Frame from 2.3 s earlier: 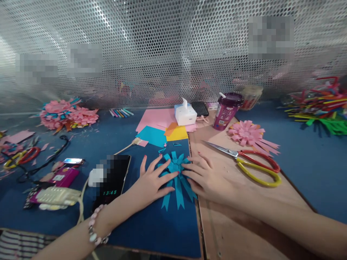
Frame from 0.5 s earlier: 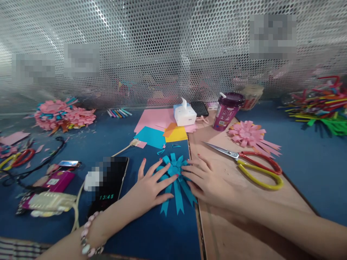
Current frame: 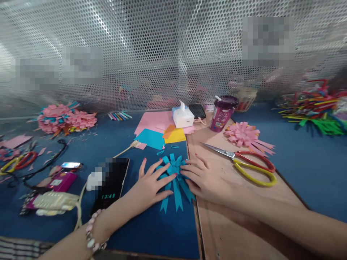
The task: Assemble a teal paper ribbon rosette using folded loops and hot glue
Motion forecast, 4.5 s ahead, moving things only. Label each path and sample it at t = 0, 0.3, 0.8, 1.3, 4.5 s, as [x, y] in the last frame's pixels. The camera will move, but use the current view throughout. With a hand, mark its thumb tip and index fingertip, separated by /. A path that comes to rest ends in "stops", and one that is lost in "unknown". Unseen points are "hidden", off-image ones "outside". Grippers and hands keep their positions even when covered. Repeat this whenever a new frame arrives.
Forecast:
yellow hot glue gun: hidden hidden hidden outside [179, 136]
left hand: [171, 190]/[176, 175] [172, 184]/[176, 172] [170, 181]/[173, 173] [169, 183]/[172, 172] [192, 189]/[204, 198]
right hand: [188, 179]/[180, 175] [187, 179]/[180, 175] [187, 181]/[181, 176] [187, 181]/[181, 173] [164, 132]/[160, 135]

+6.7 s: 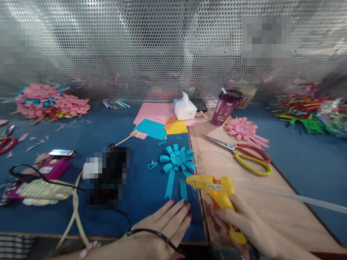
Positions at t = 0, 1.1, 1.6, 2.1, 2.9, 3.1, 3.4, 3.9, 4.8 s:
yellow hot glue gun: [216, 189] [216, 188] [215, 187] [212, 186] [198, 162] [195, 156] [182, 125] [191, 138] [207, 161]
teal notched paper ribbon strip: [184, 193] [183, 192] [183, 192] [184, 192] [183, 193] [184, 195] [186, 214] [185, 197] [185, 195]
left hand: [186, 255]/[191, 216] [179, 238]/[190, 214] [176, 238]/[190, 216] [176, 237]/[190, 215] [180, 239]/[190, 215] [178, 242]/[192, 217] [175, 244]/[182, 195] [180, 248]/[194, 226] [177, 245]/[191, 224]
right hand: [214, 207]/[218, 215] [215, 211]/[222, 219] [215, 210]/[227, 221] [217, 216]/[233, 221] unknown

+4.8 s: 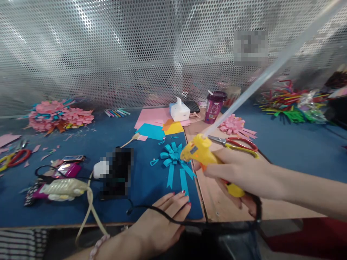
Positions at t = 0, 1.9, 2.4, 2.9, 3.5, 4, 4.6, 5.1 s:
teal paper loop rosette: [173, 155] [173, 155] [173, 155] [173, 155] [179, 154] [180, 155] [180, 159] [181, 160]
yellow hot glue gun: [200, 151] hidden hidden hidden [88, 137] stops
right hand: [202, 175]/[207, 181] [193, 161]/[192, 162] [195, 214]/[186, 198] [194, 210]/[185, 198] [194, 205]/[187, 196] [195, 200]/[186, 195] [194, 197]/[183, 193] [194, 196]/[183, 192]

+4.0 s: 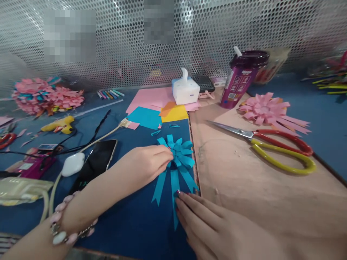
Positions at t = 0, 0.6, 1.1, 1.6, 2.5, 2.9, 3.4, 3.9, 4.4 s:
teal paper loop rosette: [177, 153] [176, 160] [177, 161] [175, 161] [170, 161] [171, 161] [173, 157] [171, 155] [172, 129]
teal notched paper ribbon strip: [175, 196] [174, 198] [174, 198] [174, 199] [172, 204] [174, 203] [174, 196] [173, 197] [148, 98]
left hand: [172, 162]/[173, 161] [169, 172]/[173, 171] [171, 174]/[174, 172] unknown
right hand: [190, 236]/[178, 220] [189, 232]/[173, 216] [188, 231]/[174, 214] [194, 227]/[179, 217] [179, 183]/[169, 176] [185, 178]/[170, 170] [207, 147]/[194, 142] [185, 155]/[174, 115] [177, 126]/[175, 123]

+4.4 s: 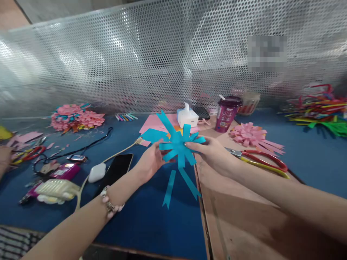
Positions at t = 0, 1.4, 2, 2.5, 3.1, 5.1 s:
teal paper loop rosette: [179, 146] [187, 160] [186, 158] [188, 161] [184, 158] [192, 145]
teal notched paper ribbon strip: [167, 125] [188, 136] [187, 133] [188, 140] [186, 136] [194, 161]
left hand: [166, 139]/[175, 142] [183, 161]/[182, 155] [182, 157]/[180, 152] [184, 161]/[183, 155] [182, 159]/[177, 154] unknown
right hand: [186, 142]/[184, 141] [185, 155]/[187, 138] [187, 148]/[186, 135] [186, 156]/[187, 138] [187, 154]/[189, 133] [203, 151]/[183, 141]

